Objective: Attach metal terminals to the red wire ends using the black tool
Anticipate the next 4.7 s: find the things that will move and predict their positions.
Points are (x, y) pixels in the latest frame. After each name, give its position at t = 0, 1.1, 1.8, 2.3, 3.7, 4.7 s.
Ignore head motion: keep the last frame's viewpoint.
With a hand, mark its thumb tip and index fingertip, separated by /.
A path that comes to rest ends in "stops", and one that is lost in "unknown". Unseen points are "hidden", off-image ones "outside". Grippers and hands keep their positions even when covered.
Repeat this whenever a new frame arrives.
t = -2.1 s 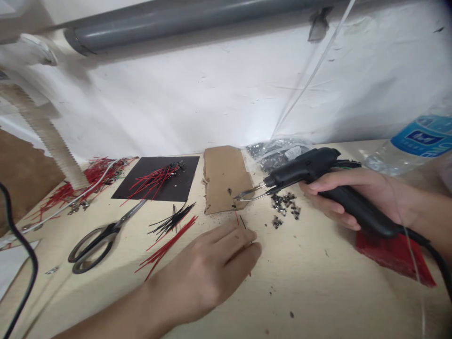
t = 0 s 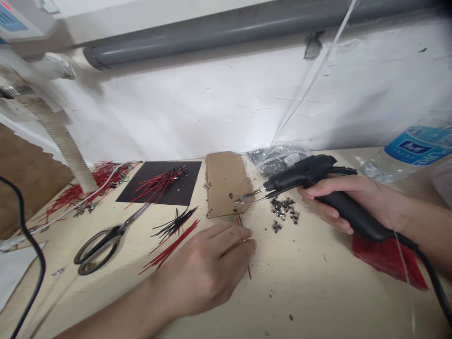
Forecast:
short black wire: (241, 222) (241, 223) (245, 227) (256, 241) stops
left hand: (247, 253)/(259, 251) (249, 256)/(259, 250) (252, 261)/(262, 255) (249, 254)/(258, 246) (242, 242)/(251, 237) (241, 241)/(246, 241)

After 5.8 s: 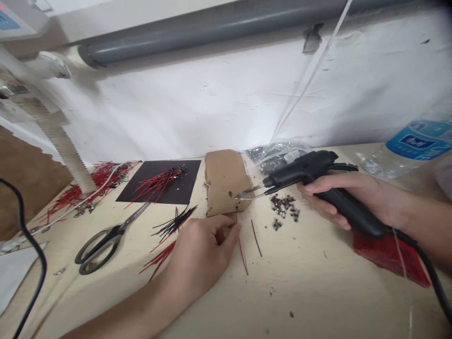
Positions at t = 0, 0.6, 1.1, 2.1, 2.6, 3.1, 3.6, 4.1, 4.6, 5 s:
short red wire: (240, 244) (234, 243) (231, 244) (226, 241) (232, 245) (236, 248) (237, 246) (236, 246) (228, 247) (227, 248)
small metal terminal: (237, 206) (233, 204) (233, 204) (231, 199) (226, 206) (229, 209) (229, 209) (229, 208) (234, 208) (234, 208)
left hand: (237, 226)/(236, 237) (236, 225)/(234, 240) (239, 222)/(235, 228) (238, 215)/(231, 227) (238, 223)/(230, 225) (233, 227)/(231, 230) (228, 222)/(224, 231) (231, 225)/(230, 235) stops
right hand: (305, 187)/(314, 199) (305, 186)/(314, 198) (306, 186)/(324, 202) (305, 185)/(310, 195) (304, 185)/(314, 196) (304, 185)/(317, 198) (305, 186)/(312, 197) (305, 186)/(313, 198) (305, 187)/(313, 198) (304, 187)/(318, 200)

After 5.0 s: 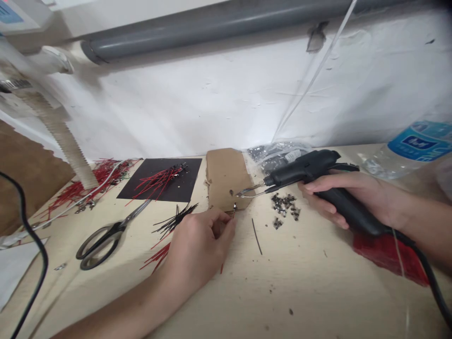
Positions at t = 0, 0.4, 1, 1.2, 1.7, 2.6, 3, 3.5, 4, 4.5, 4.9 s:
short black wire: (256, 236) (256, 236) (256, 236) (256, 236) (256, 236) (256, 236) (252, 238) (263, 270) (242, 224) (221, 195) (215, 198)
left hand: (232, 222)/(229, 236) (231, 224)/(229, 235) (232, 222)/(230, 232) (232, 221)/(230, 231) (233, 221)/(230, 231) (250, 249)/(261, 239) (261, 269)/(269, 273) (254, 264)/(253, 264) (231, 224)/(238, 229) (223, 201)/(222, 192) (220, 200)/(221, 190)

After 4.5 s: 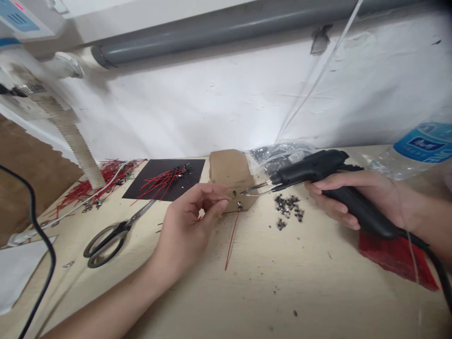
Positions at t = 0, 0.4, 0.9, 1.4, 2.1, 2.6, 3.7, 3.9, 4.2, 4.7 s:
short black wire: (225, 196) (219, 199) (229, 198) (229, 195) (231, 196) (231, 197) (230, 201) (233, 204) (235, 207) (235, 214)
left hand: (227, 201)/(226, 193) (224, 201)/(225, 191) (232, 204)/(233, 195) (230, 199)/(231, 200) (230, 201)/(232, 198) (226, 202)/(230, 200) (234, 217)/(240, 213) (234, 224)/(241, 219) (232, 226)/(242, 224) (229, 228)/(242, 231)
right hand: (315, 184)/(322, 195) (315, 184)/(323, 195) (316, 183)/(322, 194) (317, 185)/(323, 194) (316, 185)/(325, 197) (316, 186)/(325, 196) (317, 192)/(322, 203) stops

